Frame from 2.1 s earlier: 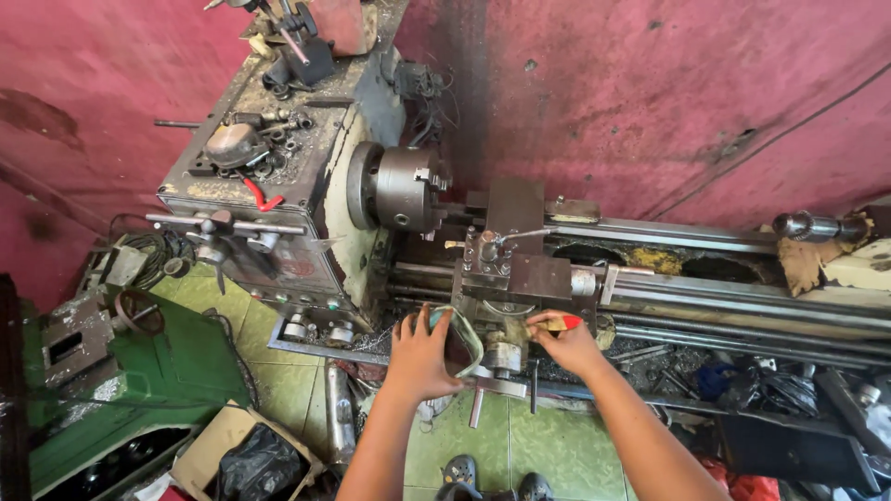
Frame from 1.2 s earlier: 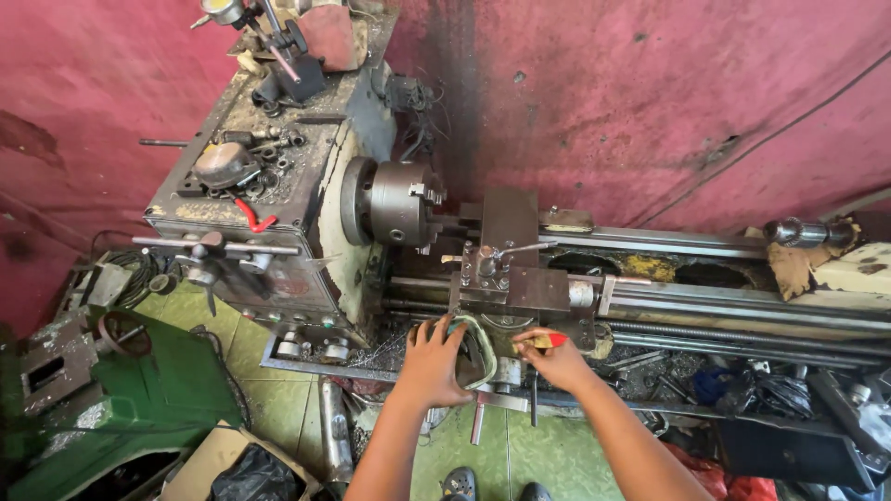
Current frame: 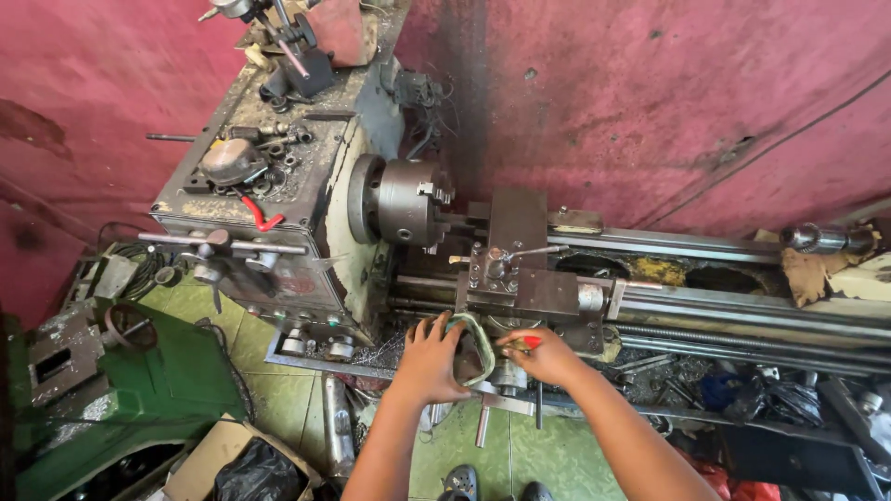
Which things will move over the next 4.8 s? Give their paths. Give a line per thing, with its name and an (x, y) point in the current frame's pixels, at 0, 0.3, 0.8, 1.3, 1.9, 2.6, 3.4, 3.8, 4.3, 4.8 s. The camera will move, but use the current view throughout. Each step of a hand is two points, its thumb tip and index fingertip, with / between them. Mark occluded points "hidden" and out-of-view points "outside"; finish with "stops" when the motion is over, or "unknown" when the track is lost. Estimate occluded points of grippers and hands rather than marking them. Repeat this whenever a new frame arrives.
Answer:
small green plastic container: (469, 349) (470, 353) (476, 354) (469, 347) (473, 350) (475, 351) (478, 357) (482, 360) stops
paintbrush with red-tipped handle: (518, 345) (549, 344) (554, 349) (505, 345) (558, 352) (522, 352) (538, 352) (565, 368) (558, 380) (555, 383)
left hand: (466, 398)/(462, 325) (466, 399)/(462, 328) (472, 399)/(470, 328) (470, 391)/(459, 320) (470, 394)/(464, 324) (474, 397)/(466, 325) (477, 405)/(468, 332) (485, 408)/(472, 334) (496, 411)/(482, 331) (495, 412)/(479, 331)
right hand: (510, 356)/(502, 346) (534, 351)/(525, 343) (538, 353)/(529, 346) (508, 357)/(497, 345) (545, 360)/(536, 353) (520, 361)/(513, 354) (541, 365)/(529, 356) (550, 368)/(546, 367) (554, 385)/(547, 374) (552, 387)/(542, 377)

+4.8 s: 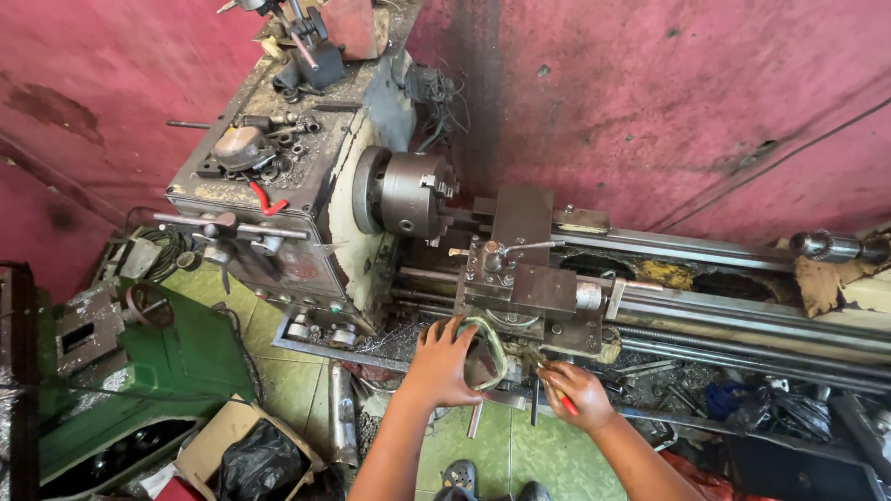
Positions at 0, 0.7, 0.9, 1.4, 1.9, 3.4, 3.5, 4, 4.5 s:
small green plastic container: (482, 355) (483, 356) (483, 355) (482, 354) (478, 348) (464, 342) (468, 344) (472, 348) (476, 348)
paintbrush with red-tipped handle: (550, 379) (544, 381) (550, 382) (555, 380) (558, 383) (538, 340) (531, 344) (571, 356) (575, 365)
left hand: (486, 403)/(475, 323) (484, 403)/(479, 325) (486, 404)/(479, 326) (485, 403)/(476, 325) (485, 397)/(471, 318) (463, 387)/(455, 319) (465, 388)/(458, 319) (469, 393)/(464, 323) (481, 395)/(467, 317)
right hand: (547, 383)/(537, 372) (548, 390)/(536, 379) (551, 385)/(538, 374) (557, 386)/(544, 374) (558, 391)/(543, 373) (524, 352)/(520, 346) (516, 355)/(512, 348) (555, 361)/(554, 354) (558, 368)/(556, 361)

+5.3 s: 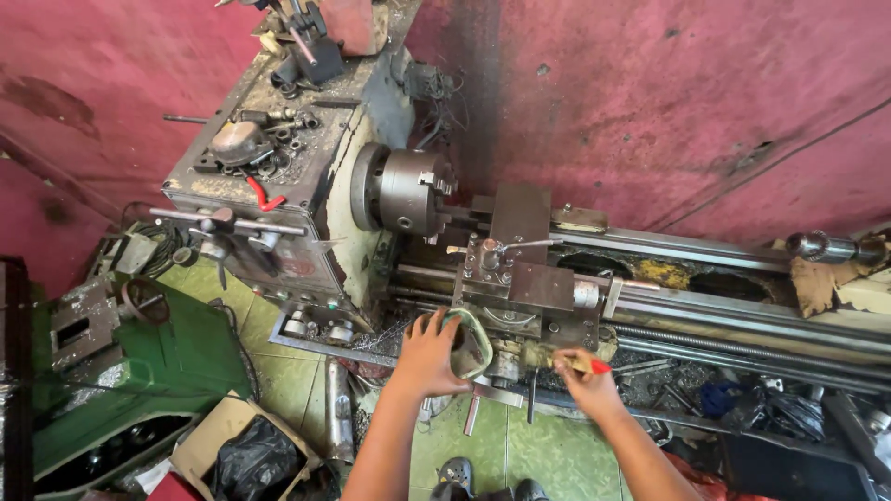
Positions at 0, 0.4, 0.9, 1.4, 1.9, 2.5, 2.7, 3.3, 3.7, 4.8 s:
small green plastic container: (468, 344) (476, 354) (475, 361) (476, 362) (476, 360) (478, 361) (473, 357) (477, 366) (452, 353) (452, 362)
paintbrush with red-tipped handle: (571, 362) (527, 348) (499, 351) (512, 348) (505, 348) (499, 345) (511, 335) (498, 348) (526, 330) (507, 340)
left hand: (470, 389)/(459, 315) (478, 400)/(463, 323) (475, 408)/(465, 327) (472, 408)/(464, 328) (472, 408)/(465, 328) (478, 407)/(463, 331) (472, 401)/(458, 325) (477, 412)/(463, 336) (457, 399)/(434, 326) (461, 407)/(436, 336)
right hand: (555, 364)/(555, 361) (509, 353)/(509, 345) (486, 361)/(486, 354) (498, 354)/(495, 346) (492, 354)/(497, 353) (493, 354)/(492, 350) (503, 341)/(495, 332) (494, 367)/(487, 347) (515, 340)/(517, 330) (500, 351)/(499, 341)

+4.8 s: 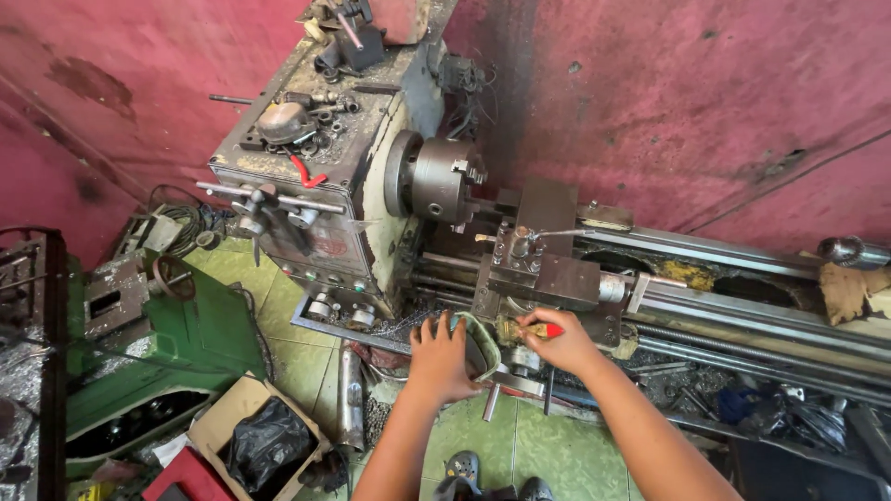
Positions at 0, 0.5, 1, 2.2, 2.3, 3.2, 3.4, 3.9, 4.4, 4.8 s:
small green plastic container: (476, 348) (482, 346) (486, 345) (481, 337) (481, 337) (492, 339) (490, 337) (481, 339) (484, 339) (490, 340)
paintbrush with red-tipped handle: (530, 330) (568, 336) (578, 346) (548, 357) (558, 357) (585, 365) (592, 358) (590, 354) (567, 333) (566, 335)
left hand: (484, 392)/(461, 322) (488, 390)/(467, 322) (491, 390)/(471, 320) (483, 378)/(465, 313) (482, 379)/(466, 313) (496, 381)/(480, 310) (497, 381)/(478, 309) (480, 379)/(466, 315) (486, 381)/(469, 314) (487, 384)/(475, 316)
right hand: (524, 341)/(523, 330) (556, 342)/(556, 335) (565, 353)/(568, 345) (536, 363)/(536, 357) (548, 364)/(547, 359) (569, 363)/(572, 362) (574, 352)/(578, 354) (572, 353)/(574, 349) (553, 334)/(556, 330) (551, 334)/(556, 330)

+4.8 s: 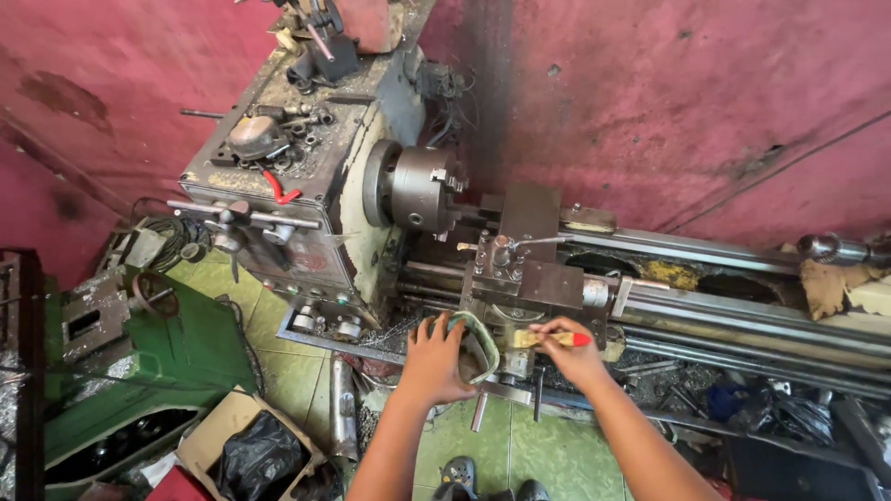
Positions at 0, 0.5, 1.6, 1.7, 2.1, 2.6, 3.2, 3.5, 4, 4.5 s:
small green plastic container: (475, 348) (476, 399) (478, 365) (480, 362) (468, 361) (475, 366) stops
paintbrush with red-tipped handle: (551, 340) (559, 342) (555, 338) (542, 340) (557, 338) (566, 342) (573, 354) (575, 361) (559, 359) (541, 355)
left hand: (472, 393)/(459, 324) (472, 453)/(474, 369) (474, 415)/(478, 336) (475, 413)/(480, 332) (463, 409)/(462, 333) (469, 415)/(472, 336) (474, 413)/(475, 335) (478, 415)/(480, 334) (475, 411)/(475, 334) (472, 413)/(470, 337)
right hand: (536, 339)/(541, 335) (546, 340)/(546, 341) (542, 338)/(543, 337) (529, 340)/(529, 340) (544, 338)/(547, 336) (556, 341)/(556, 342) (557, 349)/(559, 350) (561, 359)/(562, 358) (545, 355)/(546, 356) (528, 350)/(527, 353)

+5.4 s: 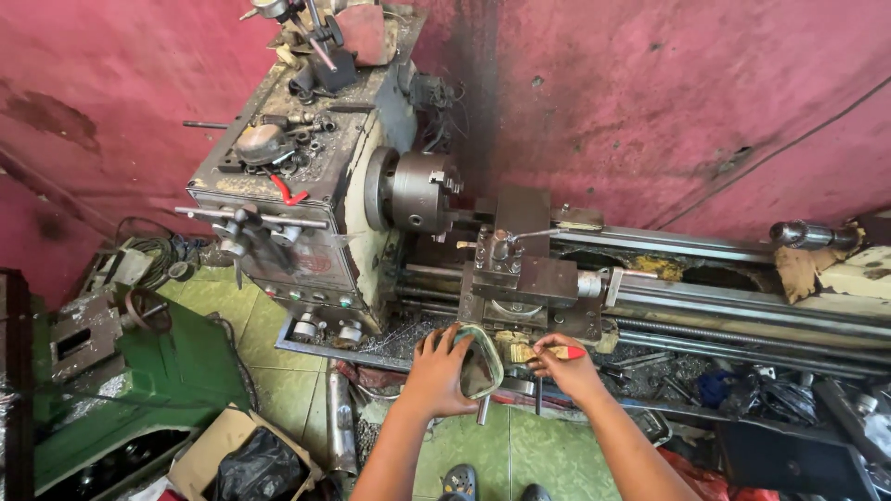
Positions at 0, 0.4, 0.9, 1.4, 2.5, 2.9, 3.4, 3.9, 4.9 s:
small green plastic container: (479, 363) (480, 363) (481, 359) (480, 358) (477, 365) (462, 361) (477, 379) (467, 366) (552, 331)
paintbrush with red-tipped handle: (548, 354) (549, 353) (552, 350) (545, 352) (577, 345) (576, 353) (568, 356) (569, 357) (587, 370)
left hand: (479, 408)/(472, 335) (480, 410)/(473, 334) (483, 406)/(474, 331) (482, 401)/(473, 329) (478, 409)/(470, 336) (461, 405)/(458, 333) (475, 430)/(478, 355) (463, 409)/(468, 338) (545, 381)/(556, 302)
right hand: (534, 348)/(535, 350) (533, 350)/(536, 351) (538, 347)/(541, 347) (531, 350)/(531, 351) (563, 340)/(565, 340) (564, 351)/(562, 349) (554, 353)/(554, 349) (557, 355)/(556, 351) (573, 360)/(566, 360)

